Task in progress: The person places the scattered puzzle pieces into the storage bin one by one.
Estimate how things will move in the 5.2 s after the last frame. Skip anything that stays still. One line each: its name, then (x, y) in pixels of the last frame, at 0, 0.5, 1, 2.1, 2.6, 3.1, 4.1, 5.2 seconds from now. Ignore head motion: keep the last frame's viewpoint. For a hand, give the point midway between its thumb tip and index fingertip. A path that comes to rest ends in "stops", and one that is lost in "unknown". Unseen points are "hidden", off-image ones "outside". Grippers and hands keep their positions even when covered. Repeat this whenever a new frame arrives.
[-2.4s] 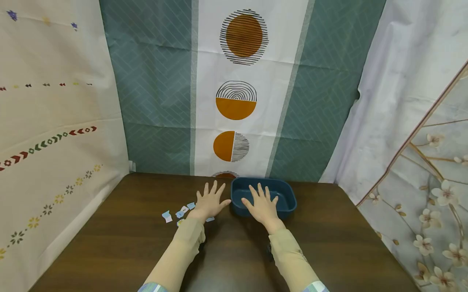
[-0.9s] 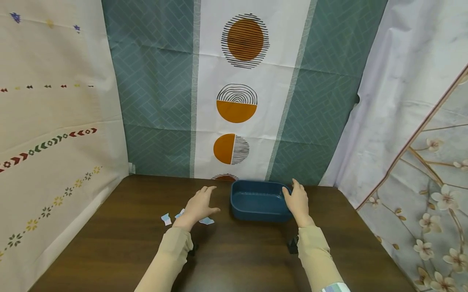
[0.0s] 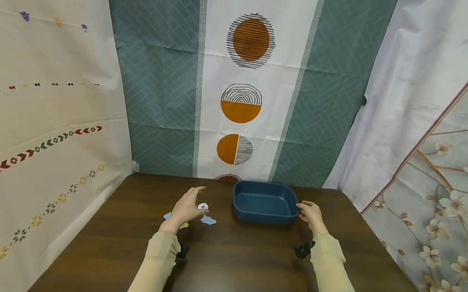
light blue puzzle piece: (208, 220) (208, 220) (208, 220) (208, 220) (208, 220) (208, 220) (209, 213) (238, 185)
left hand: (204, 199) (189, 201) (186, 206) (200, 218) (202, 222) (201, 223) (200, 216) (231, 188)
right hand: (298, 203) (293, 207) (294, 210) (294, 211) (294, 211) (295, 211) (294, 214) (292, 215)

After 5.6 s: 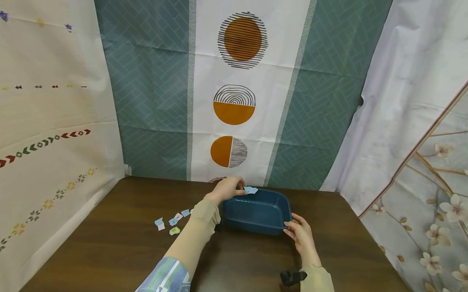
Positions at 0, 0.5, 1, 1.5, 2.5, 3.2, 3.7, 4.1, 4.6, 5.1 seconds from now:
light blue puzzle piece: (251, 190) (265, 198) (271, 204) (270, 207) stops
left hand: (245, 192) (259, 200) (266, 205) (266, 209) (262, 208) (252, 202) (239, 196) (214, 194) (191, 198) (172, 207)

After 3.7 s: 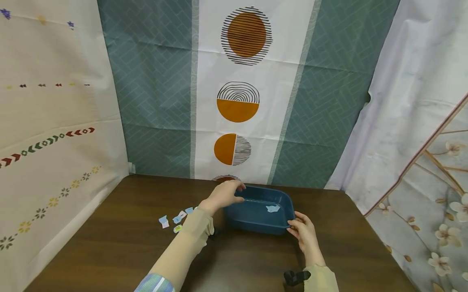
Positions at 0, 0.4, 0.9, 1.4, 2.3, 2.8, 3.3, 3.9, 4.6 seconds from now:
blue and pink puzzle piece: (164, 221) (164, 221) (164, 221) (164, 221) (164, 221) (164, 221) (164, 221) (174, 210) (203, 201)
left hand: (242, 195) (218, 193) (194, 196) (176, 205) (163, 222) (161, 223) (161, 224) (170, 214) (200, 203)

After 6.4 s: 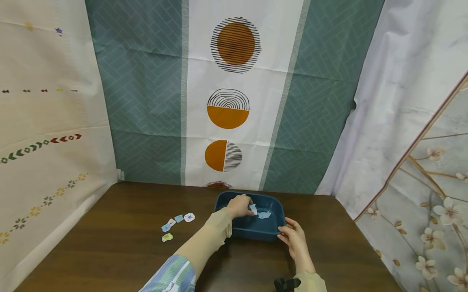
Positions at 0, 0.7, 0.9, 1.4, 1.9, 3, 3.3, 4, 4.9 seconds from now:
left hand: (251, 211) (251, 214) (251, 215) (251, 216) (252, 215) (241, 201) (229, 199) (192, 200) (167, 221)

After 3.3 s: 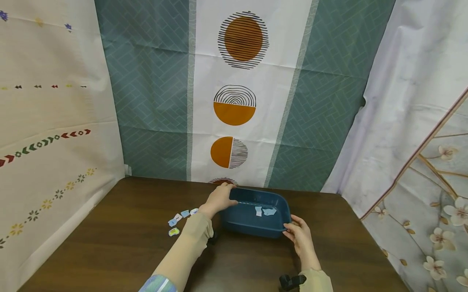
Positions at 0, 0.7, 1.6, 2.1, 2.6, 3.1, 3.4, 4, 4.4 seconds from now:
blue and white puzzle piece: (175, 220) (175, 220) (175, 220) (175, 220) (175, 219) (175, 219) (174, 216) (182, 208) (193, 203)
left hand: (235, 195) (199, 196) (173, 216) (173, 222) (173, 222) (173, 222) (172, 218) (180, 210) (191, 205)

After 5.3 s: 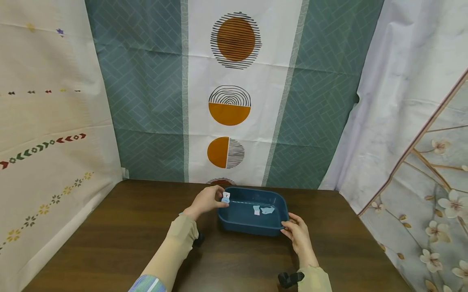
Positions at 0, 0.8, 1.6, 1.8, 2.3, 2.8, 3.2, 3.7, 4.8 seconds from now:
blue and white puzzle piece: (225, 198) (246, 199) (248, 206) stops
left hand: (224, 199) (245, 200) (247, 207) (247, 209) (247, 209) (246, 209) (247, 205) (241, 198) (206, 196)

